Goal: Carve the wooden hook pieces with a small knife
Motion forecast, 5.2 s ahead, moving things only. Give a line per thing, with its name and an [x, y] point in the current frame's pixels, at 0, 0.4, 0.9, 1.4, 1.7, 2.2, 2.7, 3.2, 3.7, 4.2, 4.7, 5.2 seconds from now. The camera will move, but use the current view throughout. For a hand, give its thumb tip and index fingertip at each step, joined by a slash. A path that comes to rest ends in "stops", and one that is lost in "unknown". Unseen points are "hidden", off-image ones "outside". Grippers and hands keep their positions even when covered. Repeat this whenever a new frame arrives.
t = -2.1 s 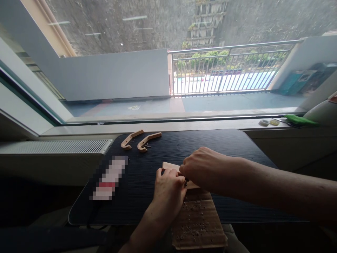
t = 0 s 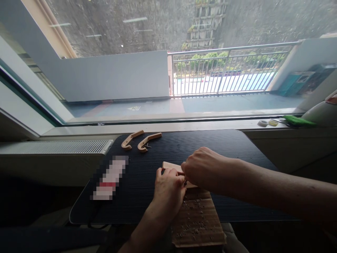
black-handled screwdriver: hidden hidden [205, 159] [214, 182] [218, 178] [198, 168] [194, 166] [194, 166] [190, 167] [187, 166] [187, 169] [187, 171]
wooden hook with screw holes: [190, 185] [189, 185] [190, 184] [187, 184] [186, 182] [184, 182] [183, 181] [182, 181] [181, 181] [181, 180] [180, 179] [190, 183]
left hand: [184, 186]/[186, 185] [183, 184]/[186, 183] [183, 188]/[187, 174] [173, 188]/[175, 173] [174, 186]/[168, 168] unknown
right hand: [196, 176]/[199, 181] [196, 179]/[196, 184] [209, 163]/[209, 166] [221, 184]/[213, 181] [222, 185]/[222, 176] [198, 169]/[198, 164] [196, 166]/[195, 163] [194, 167]/[194, 166] [189, 169]/[186, 164] [192, 167]/[183, 160] [187, 175]/[182, 164] [190, 172]/[185, 171]

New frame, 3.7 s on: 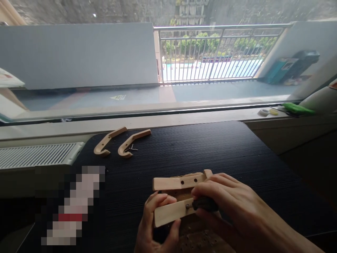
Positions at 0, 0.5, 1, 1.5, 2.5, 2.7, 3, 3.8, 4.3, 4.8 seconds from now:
black-handled screwdriver: [201, 204] [196, 202] [197, 208] [200, 220] [203, 225] [200, 242] [199, 242] [201, 230] [204, 246] [201, 246]
wooden hook with screw holes: [182, 209] [181, 208] [181, 214] [197, 216] [198, 220] [198, 220] [197, 221] [198, 221] [198, 221] [196, 224]
left hand: [173, 217]/[163, 197] [172, 217]/[163, 197] [171, 226]/[160, 201] [188, 221]/[190, 210] [186, 223]/[191, 218] [186, 222]/[192, 217] [187, 220]/[191, 224] [187, 223]/[191, 220] stops
right hand: [199, 205]/[193, 198] [204, 200]/[189, 192] [198, 219]/[187, 200] [207, 223]/[196, 220] [207, 230]/[207, 228] [219, 232]/[211, 246] [206, 232]/[212, 239] [214, 224]/[215, 233] [222, 247]/outside [212, 235]/[215, 246]

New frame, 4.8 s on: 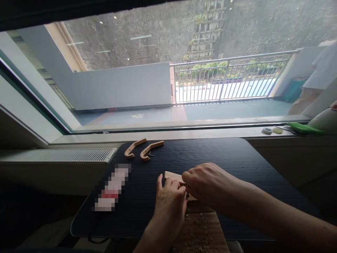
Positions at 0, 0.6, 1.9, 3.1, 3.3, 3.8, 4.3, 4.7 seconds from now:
right hand: [194, 187]/[195, 191] [198, 187]/[196, 194] [195, 192]/[192, 193] [199, 191]/[197, 196] [199, 189]/[199, 195] [198, 196]/[194, 198] [199, 186]/[200, 193] [197, 192]/[194, 197]

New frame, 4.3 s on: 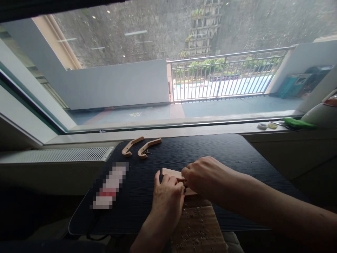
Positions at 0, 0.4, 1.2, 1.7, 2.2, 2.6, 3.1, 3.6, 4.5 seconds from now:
right hand: [195, 181]/[195, 187] [192, 187]/[190, 191] [194, 187]/[192, 191] [192, 181]/[195, 188] [193, 187]/[191, 191] [192, 182]/[192, 188] [194, 188]/[190, 192] [192, 184]/[193, 191] [194, 181]/[194, 187]

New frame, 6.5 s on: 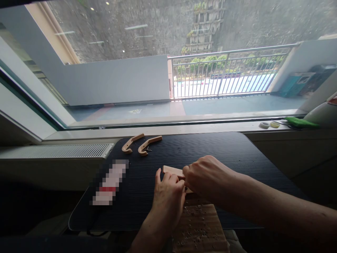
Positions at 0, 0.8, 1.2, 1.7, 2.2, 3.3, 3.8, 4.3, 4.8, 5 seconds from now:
right hand: [195, 181]/[197, 187] [196, 182]/[194, 187] [195, 184]/[194, 186] [196, 182]/[193, 186] [191, 183]/[191, 181] [193, 183]/[190, 181] [196, 181]/[194, 184] [192, 181]/[191, 182] [194, 181]/[191, 185] [196, 179]/[193, 185]

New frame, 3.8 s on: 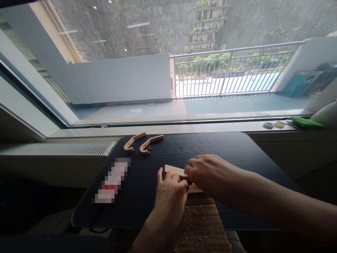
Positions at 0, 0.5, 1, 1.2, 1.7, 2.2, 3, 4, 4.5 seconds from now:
black-handled screwdriver: [190, 181] [190, 181] [189, 181] [189, 182] [187, 188] [187, 186] [187, 188] [188, 187] [189, 181]
right hand: [199, 181]/[196, 184] [195, 181]/[194, 182] [197, 181]/[194, 185] [198, 179]/[196, 185] [192, 185]/[191, 187] [196, 182]/[194, 187] [192, 185]/[192, 189] [194, 183]/[194, 188] [192, 181]/[195, 180]

